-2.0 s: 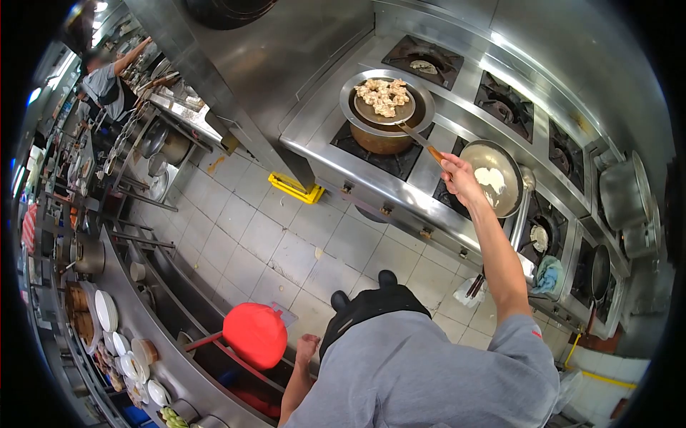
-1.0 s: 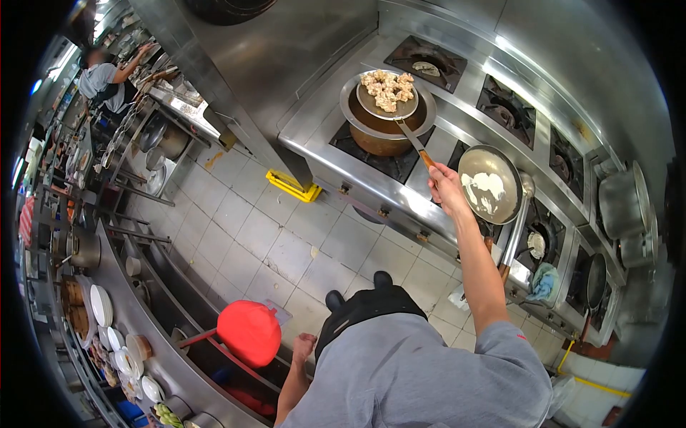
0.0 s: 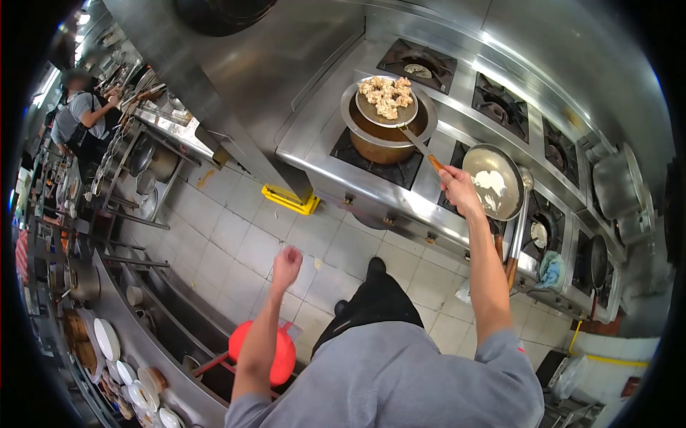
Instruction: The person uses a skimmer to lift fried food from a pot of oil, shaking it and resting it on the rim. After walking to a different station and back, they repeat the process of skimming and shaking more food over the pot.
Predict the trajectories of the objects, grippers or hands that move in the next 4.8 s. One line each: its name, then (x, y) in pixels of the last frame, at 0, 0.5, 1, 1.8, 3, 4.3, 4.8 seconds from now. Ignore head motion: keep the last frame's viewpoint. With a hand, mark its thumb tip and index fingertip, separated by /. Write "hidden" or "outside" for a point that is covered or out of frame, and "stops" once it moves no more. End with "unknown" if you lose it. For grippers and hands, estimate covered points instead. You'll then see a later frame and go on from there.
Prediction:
wire mesh skimmer with wooden handle: (397, 121) (402, 111) (406, 109) (399, 110) (401, 110) (388, 115) (391, 112)
batch of fried food pieces: (386, 95) (392, 86) (397, 84) (390, 86) (389, 85) (382, 88) (386, 84)
left hand: (299, 254)/(297, 255) (366, 100)/(364, 97) (375, 94)/(373, 90) (370, 89)/(368, 89) (325, 94)/(317, 102) (276, 291)/(276, 294) (275, 278)/(277, 281)
right hand: (443, 172)/(437, 174) (447, 169)/(441, 167) (449, 166)/(444, 165) (446, 168)/(441, 172) (449, 167)/(445, 169) (418, 182)/(412, 182) (417, 181)/(411, 181)

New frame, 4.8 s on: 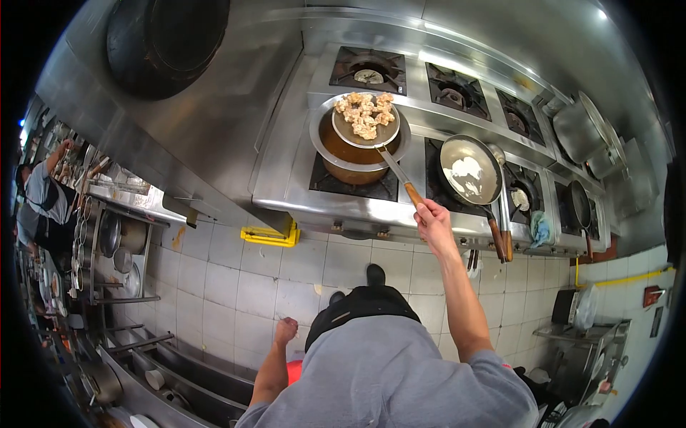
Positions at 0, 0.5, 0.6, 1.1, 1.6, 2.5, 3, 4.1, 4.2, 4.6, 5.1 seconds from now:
wire mesh skimmer with wooden handle: (377, 141) (376, 145) (376, 147) (383, 120) (375, 142) (378, 148) (378, 145) (369, 144) (368, 140) (387, 121) (390, 134)
batch of fried food pieces: (364, 112) (364, 115) (363, 118) (368, 88) (362, 114) (363, 119) (357, 135) (353, 142) stops
left hand: (293, 324)/(296, 325) (294, 323)/(296, 323) (295, 324)/(297, 324) (295, 325)/(298, 325) (294, 327)/(298, 327) (297, 324)/(299, 325) (297, 328)/(300, 327) (291, 336)/(293, 337) (291, 339)/(292, 340) (288, 349)/(289, 349) (297, 348)/(298, 347)
right hand: (420, 205)/(413, 205) (422, 209)/(415, 209) (422, 211)/(415, 210) (429, 198)/(422, 197) (422, 209)/(417, 210) (427, 209)/(421, 211) (429, 184)/(431, 187) (446, 210)/(444, 196) (437, 205)/(436, 193) (467, 177)/(466, 163) (440, 116)/(432, 114)

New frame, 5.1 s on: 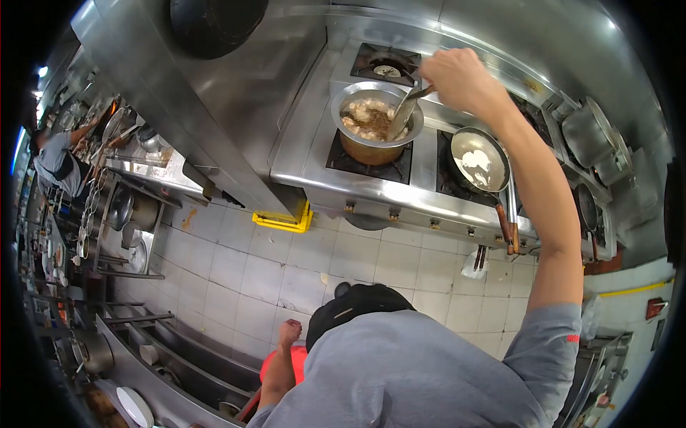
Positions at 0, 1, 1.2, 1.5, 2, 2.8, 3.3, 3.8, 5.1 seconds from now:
wire mesh skimmer with wooden handle: (404, 110) (397, 119) (385, 125) (390, 130) (388, 135) (401, 137) stops
left hand: (298, 326)/(300, 326) (339, 361)/(340, 361) (345, 364)/(345, 364) (343, 358)/(343, 357) (332, 374)/(333, 374) (372, 384)/(373, 383) (367, 384)/(370, 384) (333, 385)/(336, 386) (391, 389)/(388, 392)
right hand: (444, 79)/(438, 78) (471, 152)/(466, 154) (456, 156)/(452, 153) (444, 158)/(440, 153) (421, 161)/(421, 151) (342, 205)/(345, 208) (339, 208)/(345, 214) (385, 331)/(397, 320) (454, 323)/(459, 323)

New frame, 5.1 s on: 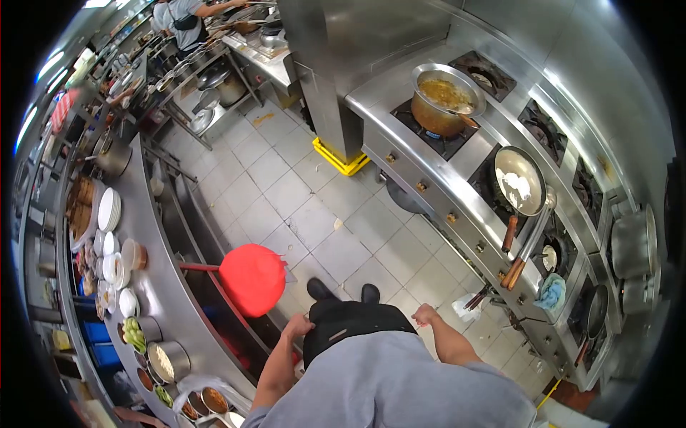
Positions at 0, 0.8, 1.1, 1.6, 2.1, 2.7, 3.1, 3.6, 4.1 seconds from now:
left hand: (313, 326)/(308, 328) (304, 372)/(305, 367) (327, 387)/(326, 384) (334, 393)/(335, 391) (353, 389)/(350, 392) (355, 364)/(353, 366) (347, 358)/(345, 359) (325, 351)/(324, 351) (299, 344)/(300, 345)
right hand: (413, 317)/(416, 320) (377, 315)/(379, 316) (376, 336)/(379, 336) (341, 327)/(341, 326) (405, 305)/(409, 306) (429, 311)/(433, 312) (437, 307)/(440, 307) (418, 306)/(420, 308) (399, 319)/(401, 319)

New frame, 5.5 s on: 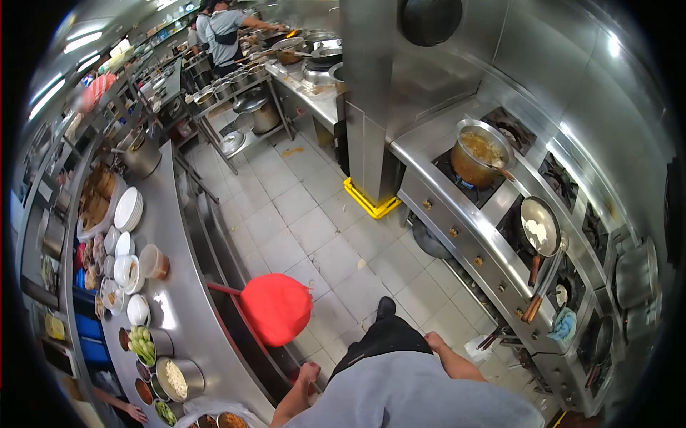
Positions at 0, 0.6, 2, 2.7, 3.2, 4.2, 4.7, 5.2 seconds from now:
wire mesh skimmer with wooden handle: (489, 163) (489, 163) (490, 161) (506, 157) (503, 155) (501, 138) (499, 155) (491, 152)
left hand: (318, 367)/(317, 370) (334, 318)/(332, 320) (339, 315)/(338, 318) (345, 297)/(343, 298) (332, 314)/(334, 318) (338, 307)/(337, 309) stops
right hand: (423, 340)/(423, 342) (436, 306)/(435, 311) (506, 172)/(503, 170) (523, 182)/(522, 173) (526, 172)/(525, 175) (529, 179)/(526, 177) (522, 165)/(523, 170) (508, 181)/(507, 174)

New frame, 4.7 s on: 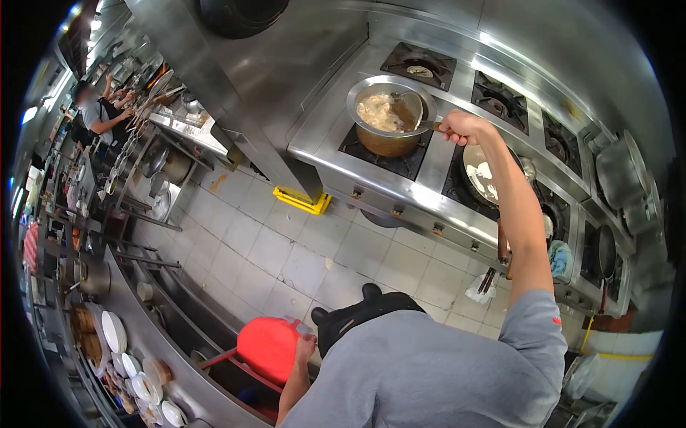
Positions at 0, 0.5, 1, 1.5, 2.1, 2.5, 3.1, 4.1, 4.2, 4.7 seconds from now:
wire mesh skimmer with wooden handle: (411, 116) (400, 114) (401, 104) (411, 96) (394, 107) (369, 103) (166, 218) (165, 114) (165, 116) (163, 149)
left hand: (314, 338)/(315, 339) (312, 339)/(313, 340) (315, 338)/(315, 339) (313, 339)/(314, 340) (304, 339)/(307, 341) (283, 335)/(284, 337) (256, 349)/(257, 349) (210, 305)/(213, 306) (210, 306)/(213, 307) (242, 340)/(245, 342)
right hand: (443, 128)/(446, 135) (430, 155)/(428, 143) (447, 161)/(444, 141) (469, 151)/(463, 137) (442, 156)/(439, 154) (404, 173)/(403, 166) (204, 242)/(204, 238) (183, 135)/(184, 136) (183, 133)/(183, 135) (190, 167)/(189, 169)

